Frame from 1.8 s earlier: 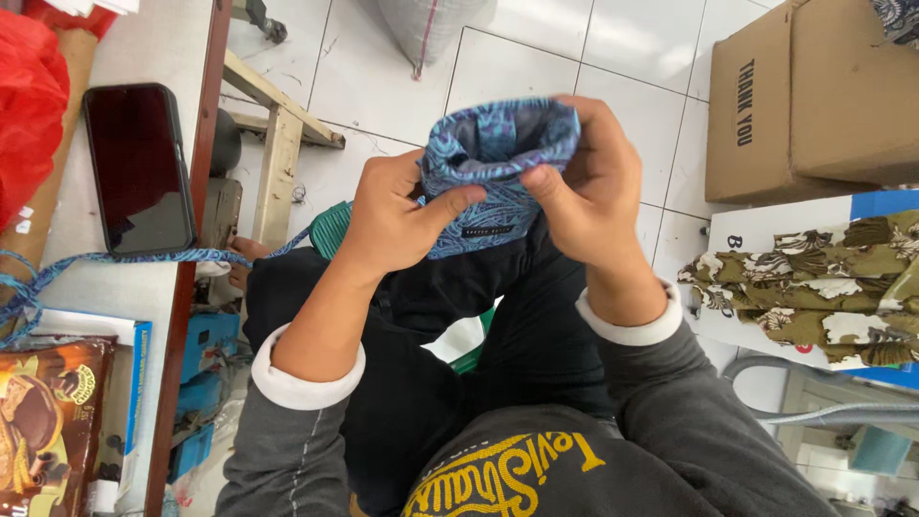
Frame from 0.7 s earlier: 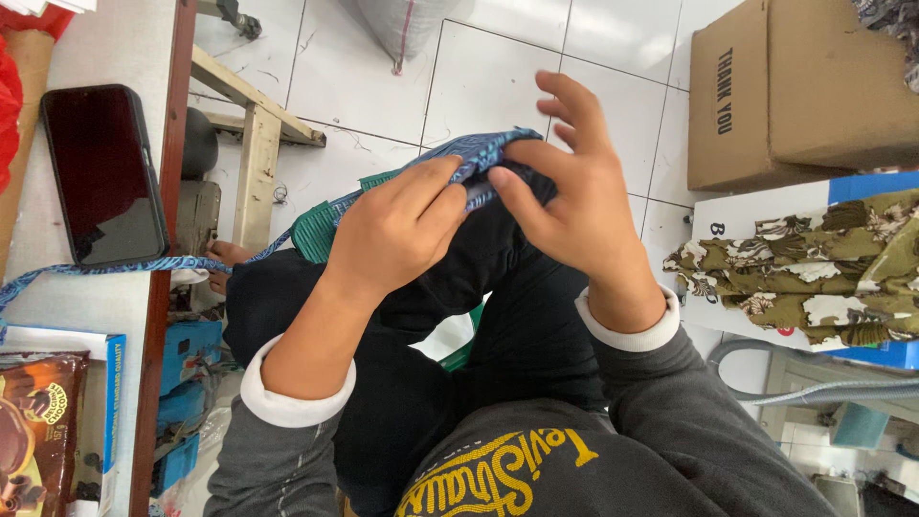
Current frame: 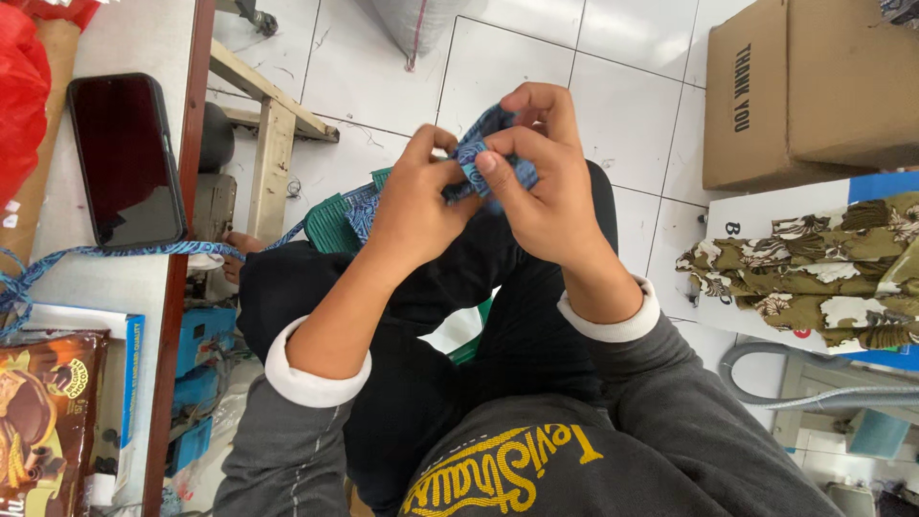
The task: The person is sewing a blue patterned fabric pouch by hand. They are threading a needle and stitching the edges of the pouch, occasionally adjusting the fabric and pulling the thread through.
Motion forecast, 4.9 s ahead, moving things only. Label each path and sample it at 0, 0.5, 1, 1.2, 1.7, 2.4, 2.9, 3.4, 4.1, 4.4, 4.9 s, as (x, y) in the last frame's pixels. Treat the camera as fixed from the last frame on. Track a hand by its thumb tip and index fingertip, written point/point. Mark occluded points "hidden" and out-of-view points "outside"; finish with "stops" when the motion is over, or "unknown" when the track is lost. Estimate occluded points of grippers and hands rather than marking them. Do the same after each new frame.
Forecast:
blue patterned fabric pouch: (491, 151) (488, 116) (485, 103) (478, 102) (493, 95) (444, 69) (466, 75) (449, 86) (488, 88) (491, 92) (492, 154)
left hand: (482, 189)/(479, 165) (472, 154)/(472, 138) (464, 147)/(460, 129) (461, 146)/(457, 130) (456, 142)/(457, 128) (407, 119)/(422, 118) (427, 126)/(442, 121) (429, 134)/(432, 128) (454, 149)/(457, 132) (461, 156)/(462, 129) (461, 148)/(443, 132)
right hand: (483, 156)/(489, 159) (482, 137)/(515, 119) (480, 143)/(485, 135) (476, 143)/(482, 136) (464, 136)/(472, 120) (431, 128)/(432, 103) (479, 138)/(484, 129) (436, 143)/(456, 141) (473, 140)/(491, 126) (486, 136)/(494, 134) (503, 160)/(530, 113)

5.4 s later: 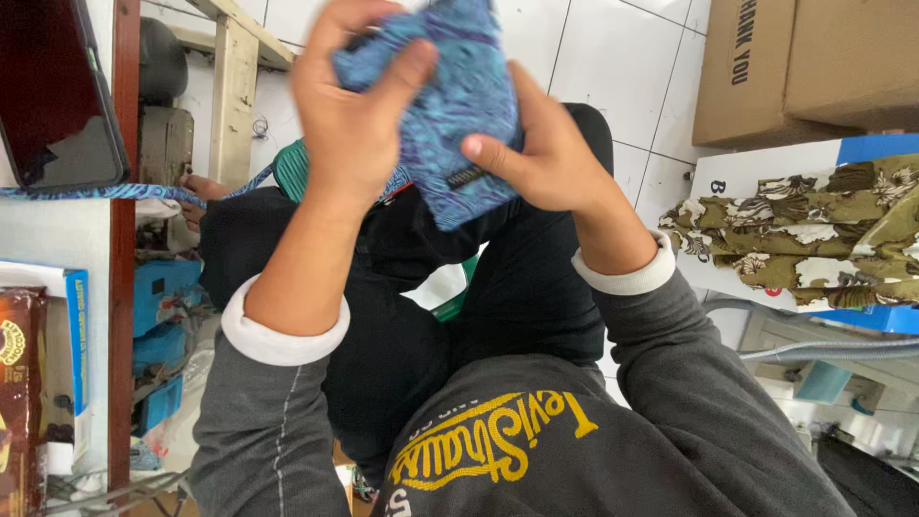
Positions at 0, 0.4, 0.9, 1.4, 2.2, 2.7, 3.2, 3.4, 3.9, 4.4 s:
blue patterned fabric pouch: (448, 115) (693, 12) hidden hidden hidden hidden hidden hidden hidden hidden
blue patterned fabric pouch: hidden hidden hidden hidden hidden (272, 462) (272, 462) (272, 462) (256, 469) (248, 479)
left hand: (428, 58)/(400, 32) (374, 18)/outside (419, 43)/(390, 8) (431, 23)/outside (469, 77)/(452, 38) (299, 253)/(256, 231) (287, 432)/(300, 403) (287, 484)/(277, 490) (176, 485)/(181, 496) (212, 449)/(219, 462)
right hand: (466, 141)/(474, 88) outside (607, 205)/(597, 221) outside outside (403, 58)/(405, 50) (405, 157)/(417, 146) (403, 178)/(419, 169) (402, 164)/(416, 153) (415, 130)/(434, 124)

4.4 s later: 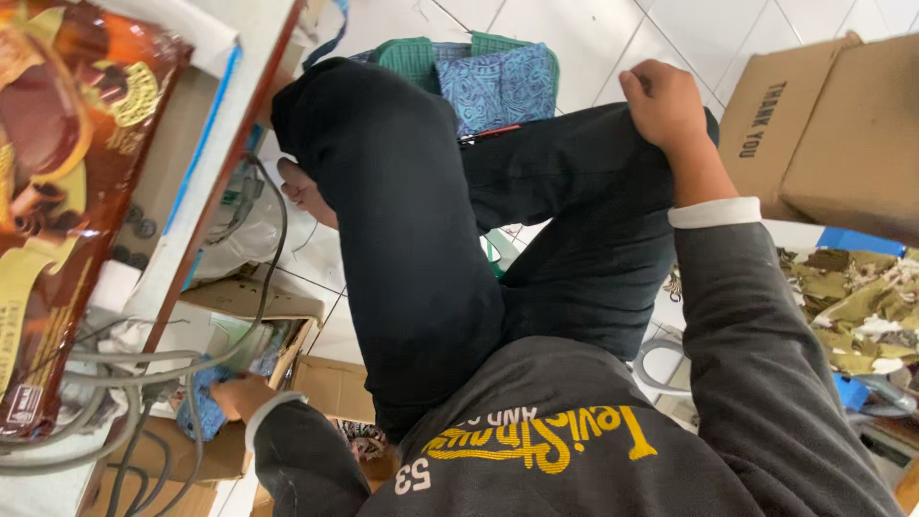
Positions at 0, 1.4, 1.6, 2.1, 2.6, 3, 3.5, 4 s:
blue patterned fabric pouch: (204, 402) (559, 140) (556, 125) (564, 119) (538, 171) (593, 181) stops
blue patterned fabric strap: hidden hidden hidden hidden (602, 184) (590, 141) (749, 153) outside
left hand: (211, 349)/(208, 369) (586, 248)/(589, 210) outside unknown
right hand: (612, 61)/(623, 64) (643, 102)/(600, 78) (626, 71)/(599, 60) (642, 59)/(612, 51) (561, 129)/(605, 45) (671, 123)/(614, 132) outside outside

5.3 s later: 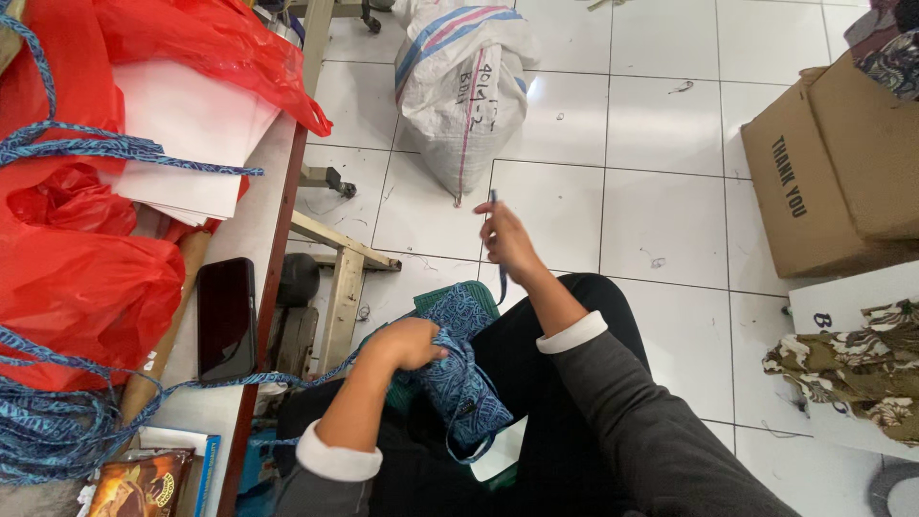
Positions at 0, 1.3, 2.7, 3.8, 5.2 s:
blue patterned fabric pouch: (464, 391) (426, 301) (434, 334) (439, 313) (445, 290)
blue patterned fabric strap: (491, 309) (373, 368) hidden (297, 385) (309, 370)
left hand: (452, 361)/(437, 343) (409, 271)/(389, 263) (426, 273)/(426, 271) (412, 264)/(413, 243) (435, 273)/(428, 249)
right hand: (487, 194)/(466, 207) (456, 304)/(431, 264) (437, 275)/(435, 272) (432, 285)/(431, 277) (444, 272)/(440, 263)

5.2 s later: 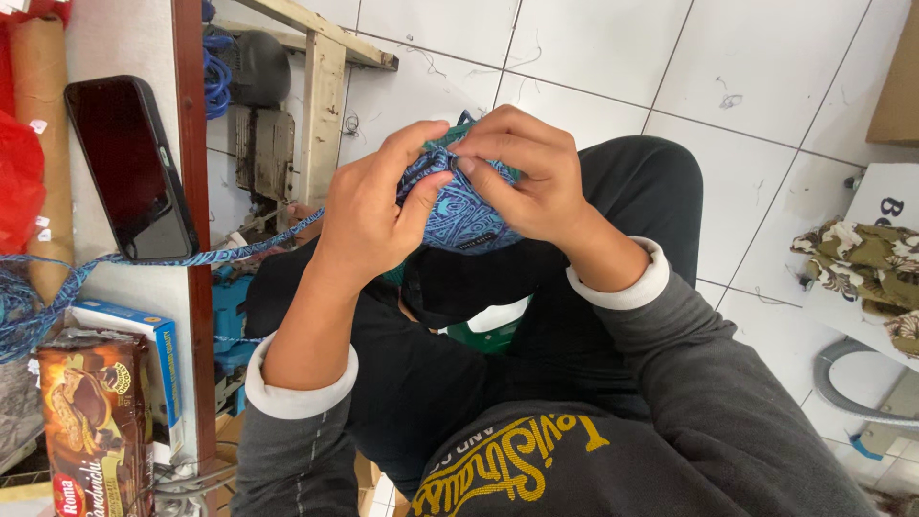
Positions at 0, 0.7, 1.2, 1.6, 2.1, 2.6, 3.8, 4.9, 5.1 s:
blue patterned fabric pouch: (462, 208) (471, 212) (495, 227) (482, 229) (509, 233) (513, 257) (500, 273) (492, 223) (496, 239)
blue patterned fabric strap: (241, 340) (248, 337) (276, 323) (278, 317) (293, 295) (299, 290) (285, 310) (284, 330) (274, 326)
left hand: (449, 173)/(440, 127) (453, 175)/(444, 153) (464, 180)/(465, 170) (468, 221)/(466, 225) (474, 221)/(470, 212) (470, 196)/(454, 177) (447, 185)/(427, 183) (474, 158)/(453, 141) (463, 160)/(453, 143)
right hand: (464, 166)/(458, 151) (458, 174)/(470, 160) (469, 179)/(477, 165) (474, 209)/(477, 197) (493, 190)/(488, 191) (488, 207)/(489, 181) (469, 188)/(468, 183) (471, 158)/(462, 147) (472, 159)/(463, 150)

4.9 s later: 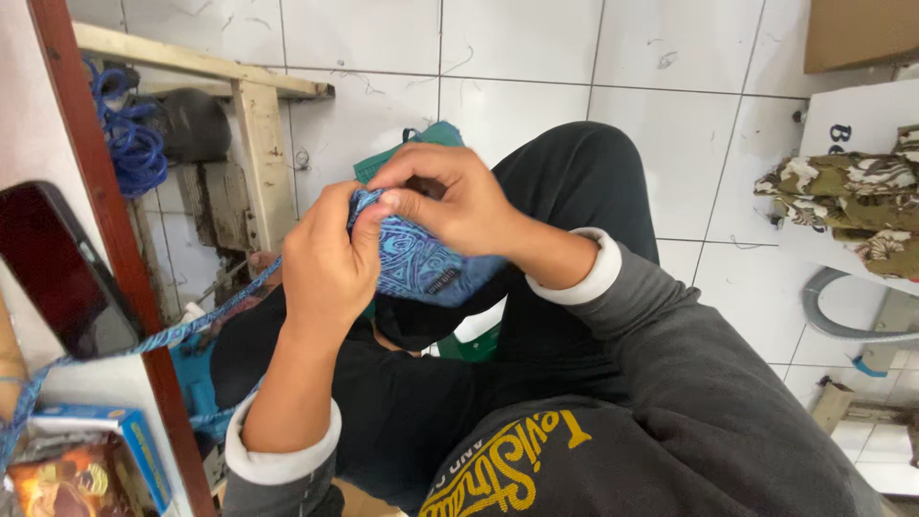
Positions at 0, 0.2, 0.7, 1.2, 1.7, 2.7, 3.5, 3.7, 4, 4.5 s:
blue patterned fabric pouch: (424, 256) (431, 270) (415, 267) (419, 269) (425, 278) (442, 278) (447, 288) (433, 294) (432, 286) (437, 286)
blue patterned fabric strap: (223, 416) (212, 414) (198, 417) (194, 418) (191, 423) (232, 398) (260, 382) (243, 390) (254, 384) (255, 381)
left hand: (389, 197)/(365, 183) (378, 200)/(366, 185) (369, 207)/(366, 185) (369, 216)/(357, 188) (373, 219)/(357, 200) (375, 219)/(351, 201) (368, 225)/(354, 215) (354, 231)/(340, 219) (365, 246)/(349, 233) (366, 256)/(357, 238)
right hand: (387, 196)/(376, 186) (388, 197)/(379, 188) (377, 201)/(370, 189) (385, 192)/(375, 182) (385, 211)/(377, 190) (390, 208)/(381, 190) (386, 220)/(381, 211) (385, 242)/(387, 234) (379, 248)/(388, 237) (389, 245)/(392, 237)

